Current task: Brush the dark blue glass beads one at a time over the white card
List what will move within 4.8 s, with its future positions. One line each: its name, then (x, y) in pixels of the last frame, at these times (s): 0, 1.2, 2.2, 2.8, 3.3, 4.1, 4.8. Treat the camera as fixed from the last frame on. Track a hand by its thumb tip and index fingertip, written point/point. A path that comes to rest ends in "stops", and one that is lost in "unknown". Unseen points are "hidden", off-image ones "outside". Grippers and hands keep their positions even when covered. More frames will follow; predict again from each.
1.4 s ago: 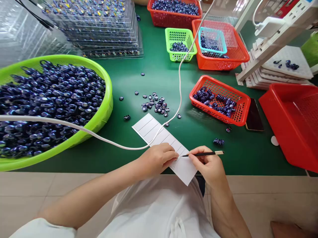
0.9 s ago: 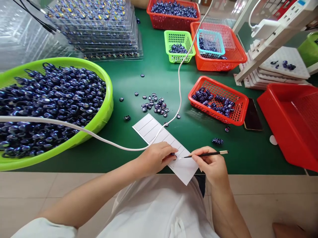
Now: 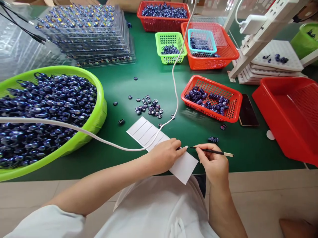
black tweezers with pale end: (211, 151) (209, 148) (221, 152) (219, 154) (215, 157) (211, 157) (209, 157)
dark blue glass bead: (178, 148) (178, 148) hidden (186, 144) (184, 147) stops
left hand: (175, 154)/(185, 148) (175, 155)/(185, 149) (189, 148)/(187, 144) (188, 149)/(187, 137) (184, 152)/(188, 139) stops
right hand: (198, 148)/(198, 148) (197, 145)/(198, 146) (209, 147)/(213, 149) (204, 149)/(209, 151) (197, 153)/(200, 153) (195, 153)/(197, 153) (194, 154)/(196, 154)

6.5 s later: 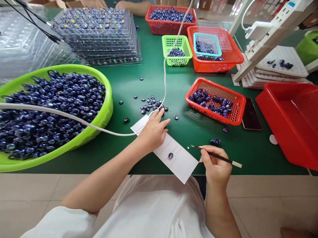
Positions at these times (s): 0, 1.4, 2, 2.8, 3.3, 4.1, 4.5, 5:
black tweezers with pale end: (217, 156) (212, 150) (213, 151) (212, 149) (213, 149) (212, 149) (219, 151) (220, 152)
left hand: (166, 128)/(170, 121) (186, 158)/(187, 152) (182, 158)/(185, 155) (180, 162)/(184, 150) (177, 160)/(180, 151) (172, 158)/(171, 156) stops
right hand: (204, 150)/(206, 150) (199, 146)/(200, 148) (200, 147)/(202, 148) (199, 146)/(201, 147) (200, 146)/(202, 147) (199, 146)/(202, 147) (207, 147)/(209, 148) (207, 149)/(210, 150)

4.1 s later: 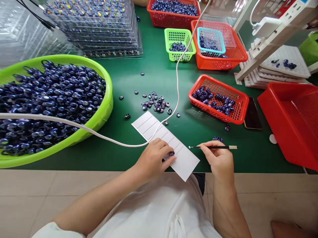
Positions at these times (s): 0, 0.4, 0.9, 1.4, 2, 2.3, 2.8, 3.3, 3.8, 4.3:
black tweezers with pale end: (214, 147) (222, 149) (222, 151) (225, 156) (224, 154) (224, 154) (223, 154) (223, 154) (221, 157) (219, 160)
dark blue glass bead: (171, 153) (172, 155) (171, 154) (180, 149) (193, 142) (193, 142) (191, 143) stops
left hand: (174, 156)/(173, 153) (173, 156)/(174, 154) (172, 155)/(172, 154) (183, 146)/(184, 147) (195, 145)/(191, 141) (192, 145)/(194, 140) (194, 145)/(194, 140) (194, 147)/(193, 143) (191, 146)/(195, 142) (191, 147)/(195, 142)
right hand: (202, 145)/(204, 145) (210, 145)/(211, 147) (209, 147)/(212, 148) (211, 152)/(217, 153) (212, 149)/(217, 150) (211, 150)/(216, 150) (211, 150)/(216, 151) (211, 150)/(216, 150) (205, 151)/(209, 151) (202, 152)/(205, 151)

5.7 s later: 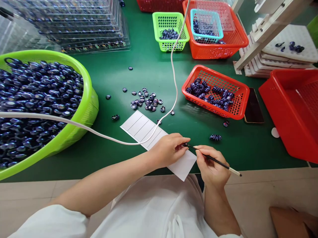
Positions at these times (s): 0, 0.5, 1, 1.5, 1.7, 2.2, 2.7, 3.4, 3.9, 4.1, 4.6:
black tweezers with pale end: (216, 161) (214, 159) (213, 164) (211, 165) (211, 163) (214, 158) (214, 156) (246, 153) (230, 136) (260, 143) (231, 127)
left hand: (186, 147)/(191, 142) (184, 147)/(191, 143) (185, 146)/(190, 141) (185, 145)/(190, 141) (185, 144)/(189, 140) (184, 144)/(190, 140) (185, 145)/(190, 140) (145, 112)/(150, 101) (174, 119)/(181, 118) (156, 112)/(167, 111) (153, 115)/(164, 113)
right hand: (198, 152)/(200, 152) (196, 153)/(198, 152) (195, 155)/(194, 153) (196, 156)/(194, 155) (197, 155)/(193, 155) (198, 153)/(199, 148) (198, 151)/(199, 150) (255, 147)/(249, 149) (234, 126)/(227, 128) (257, 136)/(245, 134) (229, 127)/(226, 120)

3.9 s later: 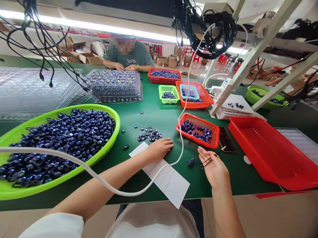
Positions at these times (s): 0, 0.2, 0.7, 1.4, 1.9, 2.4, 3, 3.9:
black tweezers with pale end: (210, 159) (230, 164) (213, 155) (196, 165) (193, 163) (209, 165) (205, 173) (197, 170)
left hand: (170, 149)/(175, 148) (157, 143)/(165, 143) (155, 145)/(163, 144) (180, 169)/(184, 162) (185, 166)/(185, 164) (180, 167)/(181, 166) (179, 163)/(181, 162) (171, 172)/(170, 171)
right hand: (210, 151)/(207, 154) (227, 159)/(221, 158) (212, 155)/(209, 150) (195, 164)/(191, 160) (191, 162)/(187, 159) (200, 161)/(198, 157) (205, 169)/(198, 172) (190, 169)/(190, 167)

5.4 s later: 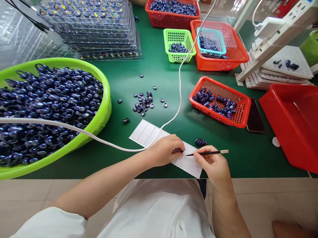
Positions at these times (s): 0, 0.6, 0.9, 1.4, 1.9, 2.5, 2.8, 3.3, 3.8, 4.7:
black tweezers with pale end: (207, 153) (206, 151) (209, 154) (213, 155) (211, 153) (219, 157) (218, 160) (213, 160) (213, 161) (208, 165)
left hand: (181, 152)/(184, 153) (181, 153)/(184, 153) (182, 153)/(183, 153) (182, 154)/(185, 153) (177, 158)/(185, 157) (183, 156)/(188, 153) (185, 153)/(185, 147) stops
right hand: (195, 153)/(197, 153) (194, 151)/(197, 152) (197, 153)/(200, 154) (200, 152)/(202, 153) (199, 151)/(201, 152) (207, 153)/(211, 154) (203, 154)/(207, 154) (198, 155)/(201, 156) (197, 155)/(201, 156) (194, 159)/(196, 158)

